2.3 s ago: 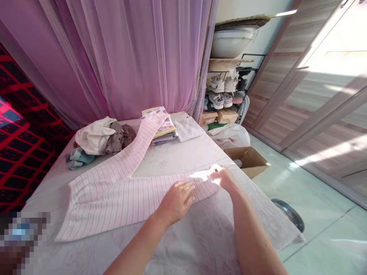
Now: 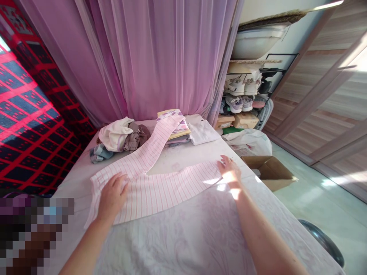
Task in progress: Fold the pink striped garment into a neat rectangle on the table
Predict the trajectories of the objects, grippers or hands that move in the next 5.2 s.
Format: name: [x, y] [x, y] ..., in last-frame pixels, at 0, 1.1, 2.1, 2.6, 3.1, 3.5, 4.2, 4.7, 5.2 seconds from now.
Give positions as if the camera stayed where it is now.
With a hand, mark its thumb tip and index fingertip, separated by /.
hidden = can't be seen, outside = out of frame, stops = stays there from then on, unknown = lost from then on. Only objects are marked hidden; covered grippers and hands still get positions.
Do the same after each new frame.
left hand: [128, 184]/[127, 177] [113, 177]/[112, 169] [99, 191]/[95, 188] [102, 188]/[99, 192] [91, 189]/[86, 186] [110, 188]/[110, 181] [119, 189]/[115, 180] [113, 190]/[116, 185] [112, 190]/[117, 185]
right hand: [219, 161]/[220, 156] [159, 155]/[160, 148] [218, 161]/[218, 159] [214, 161]/[217, 160] [214, 163]/[218, 158] [215, 163]/[217, 159] [191, 176]/[195, 166] [196, 173]/[197, 168] [195, 173]/[197, 167]

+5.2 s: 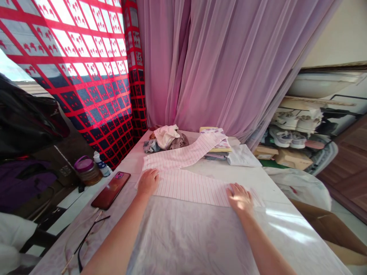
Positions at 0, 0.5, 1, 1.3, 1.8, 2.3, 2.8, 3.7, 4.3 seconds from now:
right hand: [229, 189]/[230, 185] [229, 190]/[229, 185] [230, 191]/[229, 187] [232, 191]/[231, 187] [231, 191]/[231, 187] [230, 190]/[229, 185] [231, 192]/[229, 187] [223, 194]/[219, 186] [200, 197]/[198, 187]

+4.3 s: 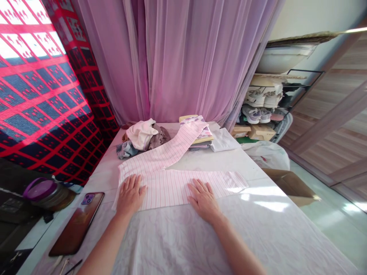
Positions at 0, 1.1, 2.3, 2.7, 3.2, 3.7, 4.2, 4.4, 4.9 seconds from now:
right hand: [190, 197]/[187, 186] [195, 194]/[190, 188] [196, 194]/[191, 188] [211, 180]/[205, 175] [217, 172]/[215, 171] [211, 165]/[210, 166] [199, 175]/[199, 168] [205, 174]/[211, 167] [206, 175]/[210, 169]

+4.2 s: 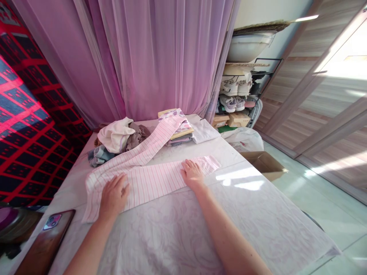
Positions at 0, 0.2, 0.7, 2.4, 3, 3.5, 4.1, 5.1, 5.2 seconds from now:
pink striped pants: [143, 179] [145, 178] [146, 178] [145, 181] [150, 176] [152, 182] [153, 182] [151, 183] [150, 183]
left hand: [125, 183]/[125, 175] [132, 189]/[129, 180] [118, 194]/[111, 184] unknown
right hand: [183, 169]/[183, 163] [189, 167]/[194, 160] [189, 169]/[193, 162] [178, 121]/[178, 121] [208, 142]/[211, 140] [217, 158]/[219, 161] [215, 159]/[212, 156] [183, 157]/[176, 154] [161, 159]/[157, 159]

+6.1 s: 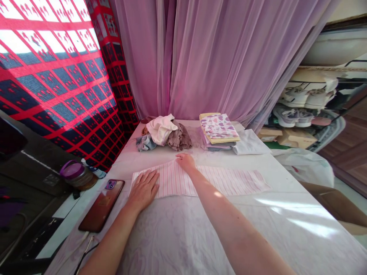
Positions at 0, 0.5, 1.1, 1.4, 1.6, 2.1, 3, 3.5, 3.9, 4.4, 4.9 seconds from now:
pink striped pants: [178, 180] [196, 177] [192, 177] [192, 176] [193, 177] [195, 176] [186, 176] [182, 174] [177, 172] [178, 178] [198, 179]
left hand: [156, 185]/[158, 175] [160, 180]/[159, 175] [135, 176]/[136, 172] [138, 180]/[134, 182] [139, 180]/[136, 179] [140, 172]/[142, 170] [173, 188]/[173, 177] [190, 194]/[188, 181] [174, 182]/[173, 171] [174, 183]/[176, 174] [161, 179]/[157, 170]
right hand: [178, 159]/[175, 156] [171, 178]/[171, 169] [173, 187]/[173, 175] [173, 187]/[174, 175] [173, 187]/[174, 175] [174, 187]/[174, 175] [258, 180]/[262, 180] unknown

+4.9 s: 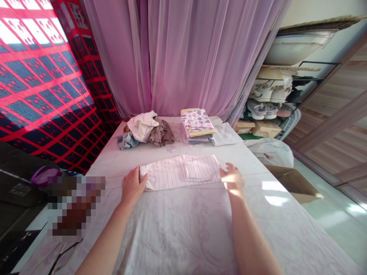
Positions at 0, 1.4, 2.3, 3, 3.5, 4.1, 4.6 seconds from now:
pink striped pants: [181, 172] [181, 172] [183, 168] [192, 172] [182, 163] stops
left hand: [143, 174]/[139, 167] [171, 180]/[174, 175] [190, 172]/[188, 172] [201, 157]/[198, 158] unknown
right hand: [221, 168]/[223, 165] [194, 174]/[191, 174] [222, 172]/[221, 170] [218, 171]/[218, 165] [229, 172]/[227, 165] [227, 172]/[230, 161] [230, 169]/[230, 166]

